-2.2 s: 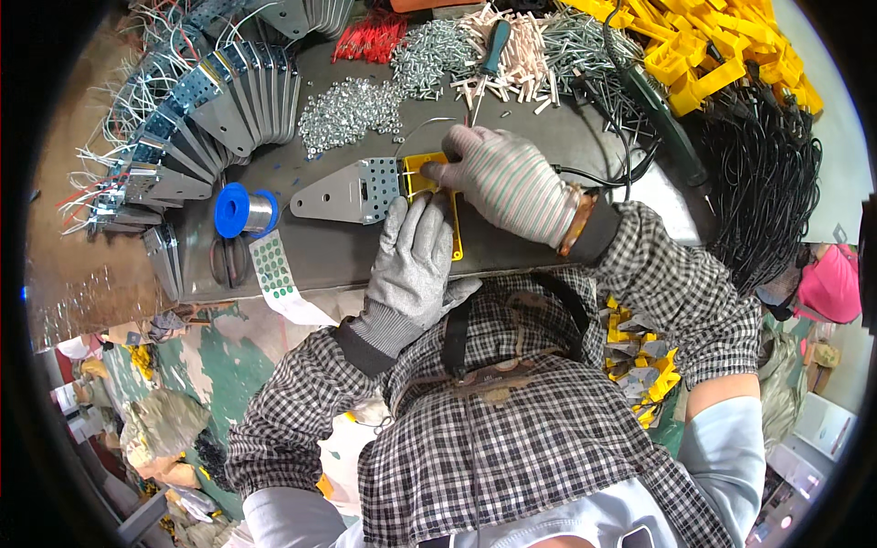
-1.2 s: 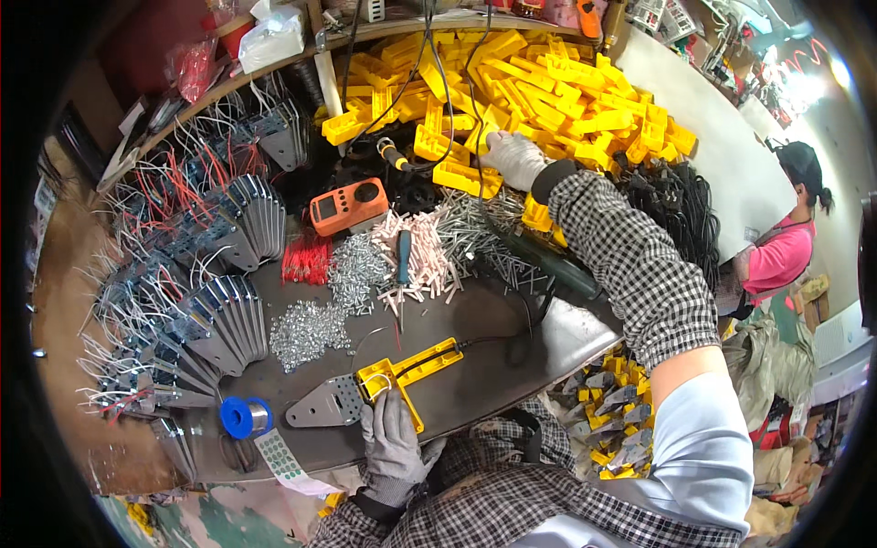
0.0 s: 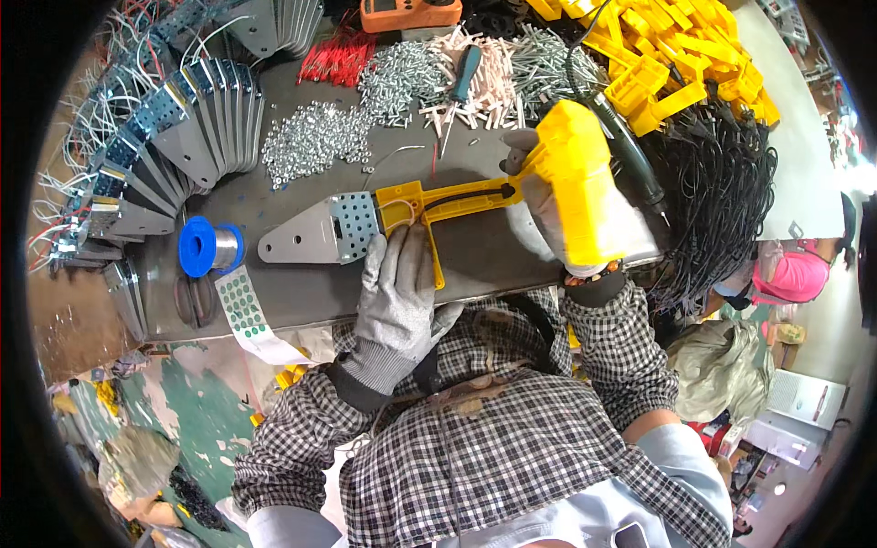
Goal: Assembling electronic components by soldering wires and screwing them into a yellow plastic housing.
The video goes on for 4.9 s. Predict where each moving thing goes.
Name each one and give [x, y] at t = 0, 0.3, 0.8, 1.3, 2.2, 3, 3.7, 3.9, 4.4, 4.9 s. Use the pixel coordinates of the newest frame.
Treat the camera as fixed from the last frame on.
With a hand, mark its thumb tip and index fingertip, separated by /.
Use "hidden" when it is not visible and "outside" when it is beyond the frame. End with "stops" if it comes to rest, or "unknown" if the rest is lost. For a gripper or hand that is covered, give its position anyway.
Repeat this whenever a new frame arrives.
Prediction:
yellow housing base with metal heating plate and cord: [393, 212] [382, 225] [405, 222] [388, 240] [388, 240] [388, 240] [388, 240] [388, 240] [410, 245] [397, 232]
yellow plastic housing cover: [573, 175] [424, 224] [437, 219] [428, 238] [428, 238] [428, 238] [428, 238] [428, 238] [436, 238] [439, 233]
left hand: [462, 304]/[429, 242] [451, 312]/[408, 212] [446, 296]/[447, 221] [390, 131]/[384, 131] [373, 111]/[374, 97] [427, 309]/[421, 298] [394, 125]/[403, 115] [412, 168]/[418, 145] [408, 227]/[418, 192] [433, 132]/[431, 131]
right hand: [520, 178]/[517, 135] [457, 214]/[436, 166] [484, 118]/[487, 109] [491, 169]/[488, 149] [431, 134]/[432, 120] [472, 303]/[462, 285] [483, 325]/[448, 304] [487, 319]/[455, 298] [453, 130]/[440, 112] [522, 213]/[527, 210]

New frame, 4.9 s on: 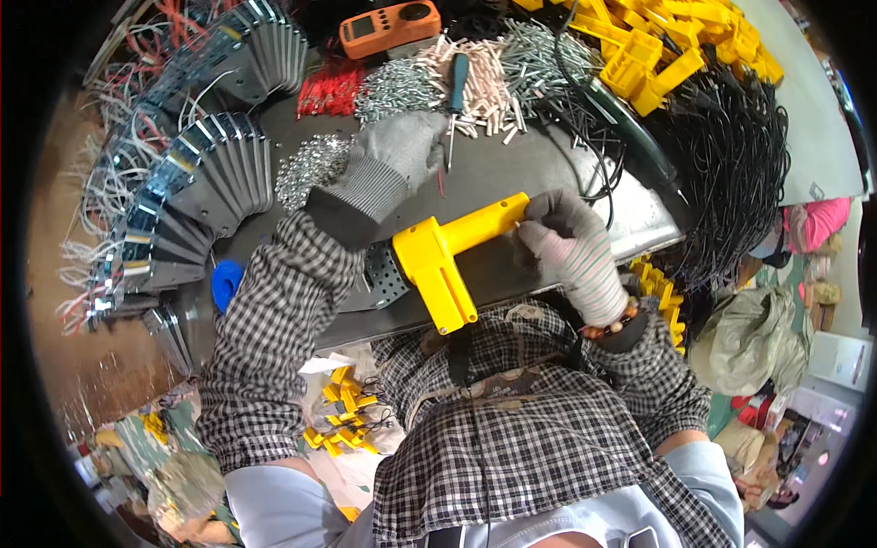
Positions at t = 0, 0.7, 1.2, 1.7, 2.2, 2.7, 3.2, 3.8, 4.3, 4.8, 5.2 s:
yellow housing base with metal heating plate and cord: [401, 260] [404, 259] [406, 265] [406, 265] [409, 266] [405, 271] [420, 262] [396, 255] [388, 255] stops
yellow plastic housing cover: [441, 255] [445, 252] [446, 254] [446, 254] [444, 257] [440, 261] [456, 258] [464, 257] [494, 222] stops
dark green electric screwdriver: [633, 134] [633, 134] [633, 134] [633, 134] [633, 134] [633, 134] [728, 156] [624, 146] [618, 150] [547, 117] [543, 127]
left hand: [428, 148]/[426, 147] [507, 191]/[497, 186] [488, 125]/[478, 118] [496, 50]/[501, 38] [424, 202]/[447, 187] [424, 235]/[435, 216] [470, 242]/[477, 192] [483, 246]/[475, 214] [504, 241]/[484, 223] [509, 244]/[484, 224] [507, 248]/[485, 226]
right hand: [523, 219]/[529, 215] [507, 214]/[520, 210] [525, 132]/[539, 127] [555, 170]/[554, 155] [485, 254]/[486, 234] [593, 174]/[605, 140] [683, 137]/[683, 76] [563, 163]/[565, 123] [576, 151]/[548, 71] [590, 165]/[507, 73] [609, 197]/[518, 82]

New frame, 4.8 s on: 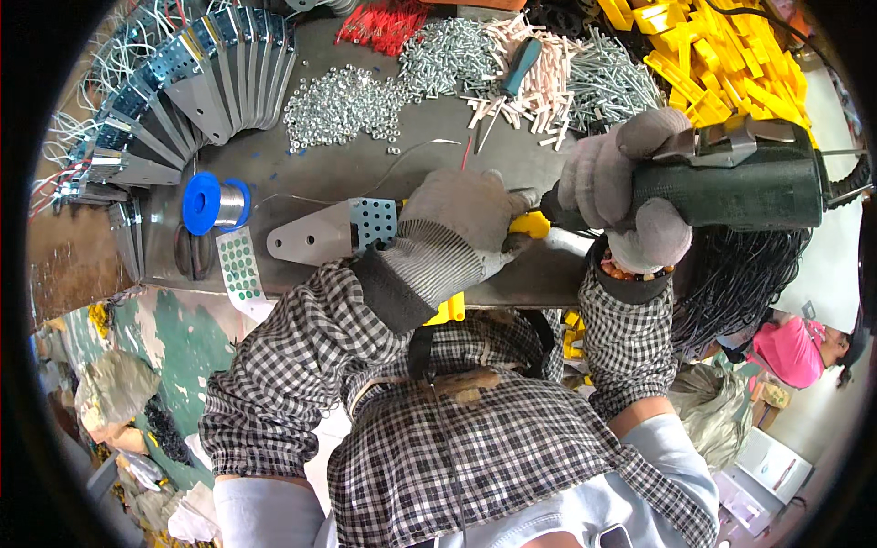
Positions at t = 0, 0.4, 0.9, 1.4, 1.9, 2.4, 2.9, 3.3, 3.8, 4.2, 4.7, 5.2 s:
yellow housing base with metal heating plate and cord: [397, 222] [396, 222] [394, 225] [418, 195] [403, 192] [406, 185] [421, 225] [461, 233] [466, 234] [413, 225] [436, 216] [435, 218]
yellow plastic housing cover: [518, 223] [521, 226] [519, 225] [492, 245] [486, 236] [481, 233] [458, 208] [487, 220] [491, 221] [513, 215] [478, 228] [476, 229]
dark green electric screwdriver: [692, 181] [691, 194] [680, 165] [657, 320] [627, 279] [532, 334] [565, 431] [567, 147] [587, 151] [688, 174] [642, 173] [629, 171]
left hand: [521, 246]/[500, 217] [517, 249]/[501, 219] [516, 247]/[491, 208] [527, 177]/[505, 157] [508, 187]/[490, 154] [512, 175]/[503, 134] [480, 215]/[510, 190] [544, 277]/[547, 250] [549, 276]/[556, 238] [512, 287]/[506, 221] [428, 237]/[424, 181] [436, 243]/[424, 183]
right hand: [673, 223]/[627, 97] [677, 260]/[635, 112] [585, 154]/[600, 121] [558, 254]/[575, 174] [536, 246]/[583, 187] [465, 383]/[450, 291] [641, 423]/[616, 279] [454, 171]/[466, 128] [459, 169]/[475, 115] [729, 140]/[694, 81] [688, 144]/[666, 136] [673, 136]/[651, 133]

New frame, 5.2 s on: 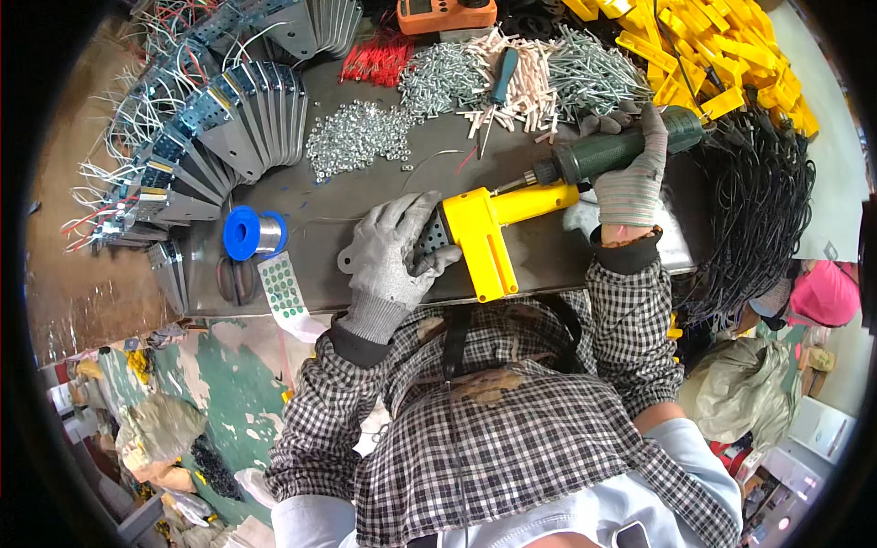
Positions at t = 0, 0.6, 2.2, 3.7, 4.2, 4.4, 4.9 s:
dark green electric screwdriver: [617, 149] [616, 154] [606, 151] [608, 156] [612, 156] [610, 148] [639, 184]
left hand: [452, 248]/[433, 195] [459, 251]/[434, 199] [401, 199]/[402, 191] [438, 227]/[427, 211] [441, 232]/[433, 209] [412, 197]/[413, 177] [405, 166]/[405, 162]
right hand: [651, 106]/[630, 109] [645, 113]/[630, 121] [631, 110]/[614, 114] [639, 118]/[624, 129] [638, 117]/[623, 127] [637, 114]/[621, 113] [666, 150]/[652, 148]

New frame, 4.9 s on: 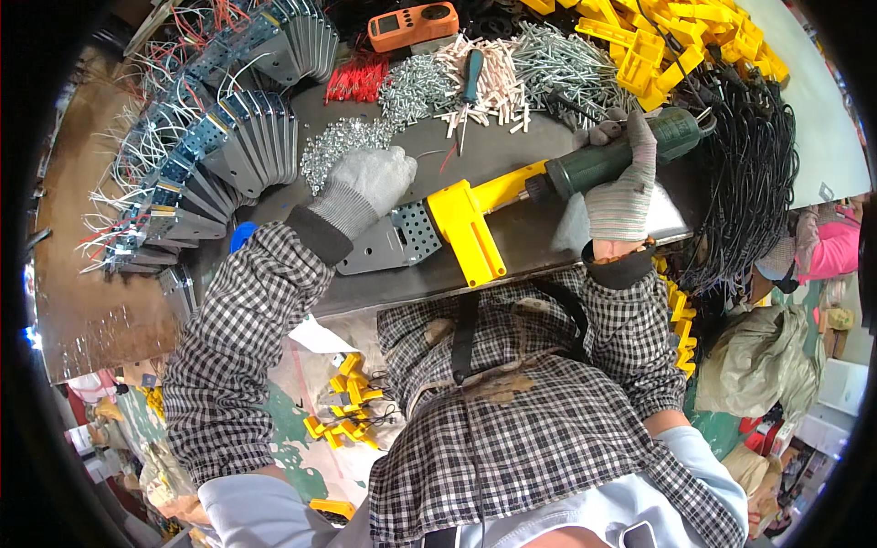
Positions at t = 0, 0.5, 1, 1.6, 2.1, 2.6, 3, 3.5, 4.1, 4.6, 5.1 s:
yellow housing base with metal heating plate and cord: [434, 221] [434, 221] [428, 219] [428, 223] [427, 222] [431, 222] [430, 218] [396, 247] [359, 255] [355, 234] [321, 246]
yellow plastic housing cover: [471, 219] [471, 219] [465, 222] [463, 224] [463, 222] [468, 223] [469, 222] [435, 245] [364, 219] [353, 202] [319, 210]
dark green electric screwdriver: [617, 156] [596, 162] [579, 164] [571, 165] [568, 163] [590, 162] [671, 136] [656, 117] hidden hidden hidden
left hand: [393, 177]/[393, 173] [403, 242]/[403, 231] [426, 249]/[416, 240] [428, 252]/[419, 251] [433, 255]/[418, 241] [432, 263]/[430, 236] [416, 259]/[415, 221] [397, 285]/[366, 224] [345, 275]/[336, 255] [360, 283]/[334, 251] [291, 374]/[281, 367]
right hand: [636, 117]/[623, 118] [622, 124]/[609, 128] [620, 124]/[605, 124] [619, 125]/[608, 131] [619, 128]/[606, 130] [624, 135]/[609, 140] [626, 97]/[609, 98] [655, 141]/[665, 130] [452, 13]/[459, 7] outside [430, 0]/outside

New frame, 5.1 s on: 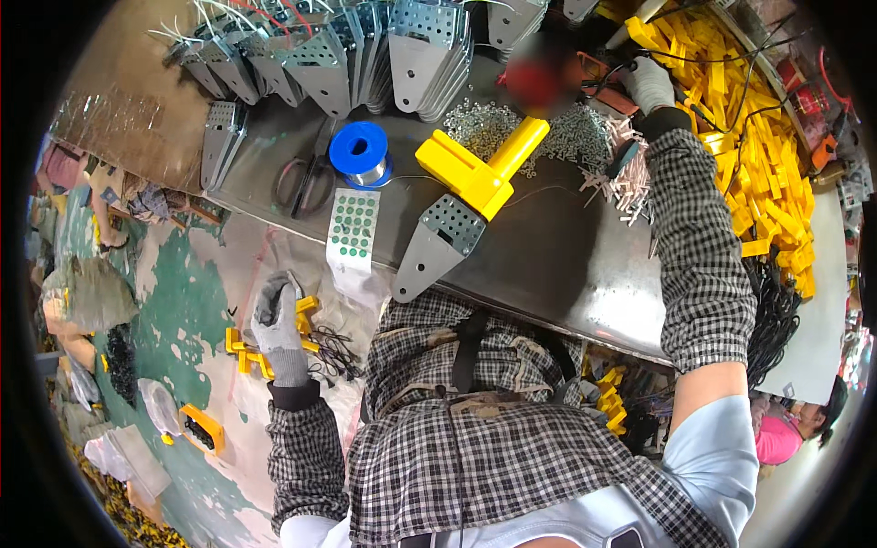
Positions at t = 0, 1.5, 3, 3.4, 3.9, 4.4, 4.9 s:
yellow housing base with metal heating plate and cord: [466, 203] [466, 203] [212, 343] hidden hidden hidden hidden
yellow plastic housing cover: [477, 171] [477, 171] [225, 332] hidden hidden hidden hidden
grey metal heating plate with wires: hidden hidden hidden [234, 143] [224, 128] [525, 250] [574, 260]
black ring gasket: hidden hidden hidden hidden hidden [683, 134] [640, 268]
left hand: [292, 285]/[281, 271] [348, 259]/[342, 248] [250, 373]/[249, 349] [235, 195]/[209, 177] [245, 197]/[229, 175] [577, 281]/[583, 243] [609, 278]/[598, 267]
right hand: [621, 67]/[635, 65] [377, 229]/[378, 215] [381, 337]/[359, 325] [364, 371]/[359, 356] [636, 202]/[631, 199] [695, 149]/[689, 159] [639, 292]/[642, 293]

